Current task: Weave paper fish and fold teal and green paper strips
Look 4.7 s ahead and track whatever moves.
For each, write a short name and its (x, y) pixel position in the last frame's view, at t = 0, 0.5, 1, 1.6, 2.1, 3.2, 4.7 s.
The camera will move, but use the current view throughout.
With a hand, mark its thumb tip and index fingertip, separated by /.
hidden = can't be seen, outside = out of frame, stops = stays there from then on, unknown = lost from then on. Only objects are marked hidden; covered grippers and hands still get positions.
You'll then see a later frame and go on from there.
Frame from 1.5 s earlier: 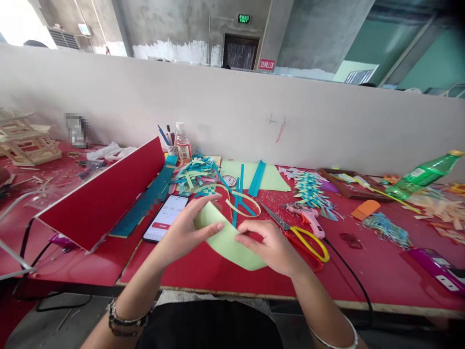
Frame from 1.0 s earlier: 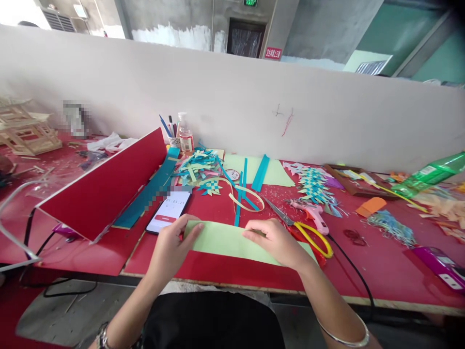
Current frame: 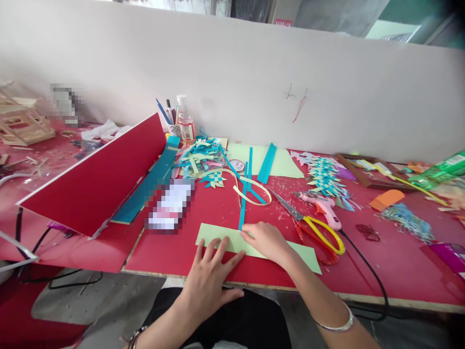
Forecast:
light green paper strip: (254, 248) (254, 243) (256, 242) (235, 245) (233, 262) (243, 197) (240, 242)
left hand: (245, 293)/(244, 251) (243, 292)/(244, 249) (239, 288)/(244, 248) (217, 263)/(219, 238) (221, 280)/(227, 247) (206, 228)/(212, 211) (231, 186)/(233, 186)
right hand: (243, 231)/(249, 240) (259, 248)/(257, 234) (306, 255)/(311, 236) (257, 277)/(251, 246) (242, 284)/(238, 261) (273, 241)/(259, 230) (229, 200)/(240, 205)

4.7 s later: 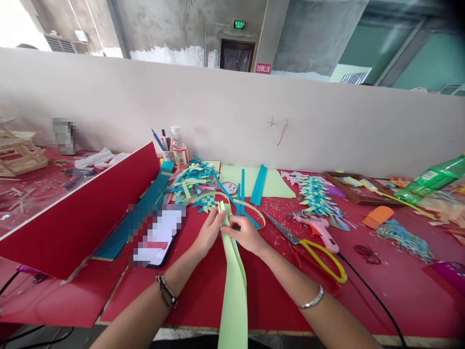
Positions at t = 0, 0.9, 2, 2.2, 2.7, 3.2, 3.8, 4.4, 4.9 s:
light green paper strip: (235, 276) (232, 276) (224, 282) (226, 282) (225, 282) (224, 281) (225, 276) (228, 276) (232, 276)
left hand: (224, 212)/(226, 211) (224, 216)/(228, 204) (230, 212)/(229, 223) (229, 212)/(225, 224) (228, 213)/(226, 222) (228, 213)/(222, 224) (225, 211)/(225, 215) (222, 209)/(217, 220) (217, 206)/(212, 217)
right hand: (222, 228)/(233, 233) (237, 217)/(232, 222) (236, 215)/(230, 218) (237, 215)/(232, 218) (234, 217)/(231, 224) (234, 216)/(234, 227) (245, 209)/(239, 214) (238, 213)/(233, 222) (237, 215)/(233, 218)

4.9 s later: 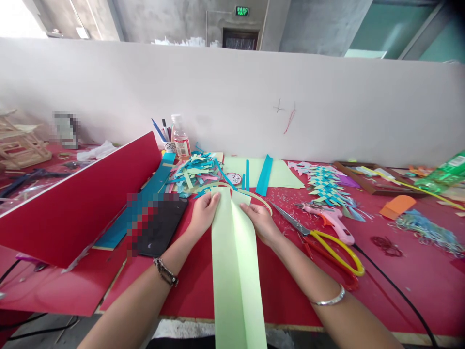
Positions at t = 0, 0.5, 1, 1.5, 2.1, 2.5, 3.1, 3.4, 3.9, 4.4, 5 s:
light green paper strip: (236, 267) (240, 267) (240, 267) (248, 267) (253, 252) (239, 259) (232, 243) (241, 241) (240, 236) (239, 236) (231, 223)
left hand: (220, 194)/(215, 206) (230, 203)/(231, 206) (232, 219)/(233, 218) (229, 220)/(230, 222) (224, 201)/(224, 207) (216, 196)/(212, 208) (229, 203)/(229, 209) (228, 205)/(226, 212) (225, 201)/(215, 214) (227, 201)/(229, 203) (230, 206)/(228, 214)

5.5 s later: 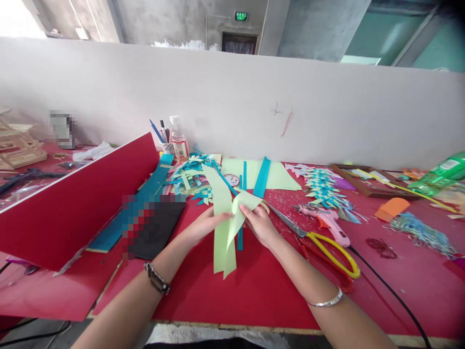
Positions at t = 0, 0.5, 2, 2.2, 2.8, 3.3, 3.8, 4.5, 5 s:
light green paper strip: (229, 218) (231, 218) (235, 222) (236, 228) (237, 217) (236, 210) (240, 207) (247, 203) (248, 202)
second light green paper strip: hidden hidden hidden hidden hidden hidden hidden (214, 188) (201, 201)
left hand: (234, 212)/(234, 209) (231, 210)/(231, 209) (228, 205)/(227, 212) (224, 202)/(225, 207) (223, 201)/(224, 205) (227, 207)/(227, 208) (220, 198)/(219, 208) (229, 206)/(227, 216) (201, 216)/(192, 213)
right hand: (241, 206)/(236, 207) (239, 211)/(235, 210) (245, 202)/(245, 213) (242, 205)/(239, 214) (247, 201)/(241, 210) (241, 205)/(235, 210) (247, 201)/(241, 210) (256, 194)/(247, 195) (253, 196)/(245, 200)

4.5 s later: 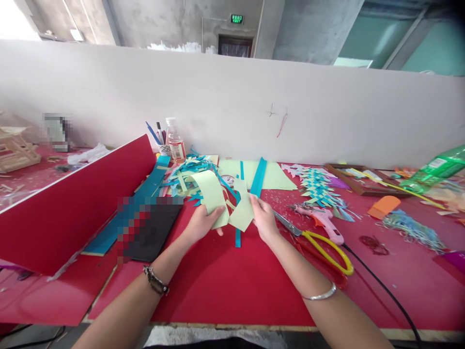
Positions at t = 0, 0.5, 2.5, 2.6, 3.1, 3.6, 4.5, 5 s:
light green paper strip: (243, 204) (245, 202) hidden (244, 198) (232, 270) (240, 272) (232, 269) (235, 269)
second light green paper strip: (209, 189) (197, 202) (127, 215) stops
left hand: (225, 207)/(224, 217) (198, 217)/(189, 215) (102, 224)/(99, 207) (120, 221)/(111, 196) (217, 274)/(219, 273) (213, 281)/(213, 283) (199, 268)/(194, 274) (196, 266)/(190, 274)

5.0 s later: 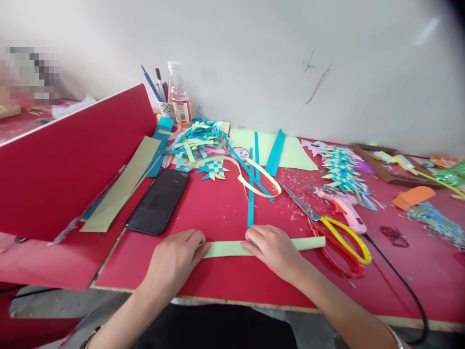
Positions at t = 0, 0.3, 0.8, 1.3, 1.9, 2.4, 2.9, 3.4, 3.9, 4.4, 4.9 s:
light green paper strip: (246, 248) (246, 248) (248, 248) (249, 248) (250, 249) (247, 248) (248, 247) (231, 250) (212, 253) stops
left hand: (204, 243)/(197, 249) (200, 240)/(200, 240) (253, 309)/(245, 257) (253, 308)/(243, 253) (249, 305)/(242, 252) (249, 306)/(241, 252) (247, 304)/(242, 252) (241, 295)/(241, 256) (270, 318)/(268, 265) (239, 309)/(241, 260) (177, 298)/(189, 256)
right hand: (244, 242)/(253, 248) (243, 242)/(252, 247) (242, 242)/(252, 246) (242, 243)/(252, 247) (258, 249)/(261, 246) (277, 245)/(282, 246) (298, 241)/(300, 245) (285, 247)/(285, 254) (273, 250)/(274, 257) stops

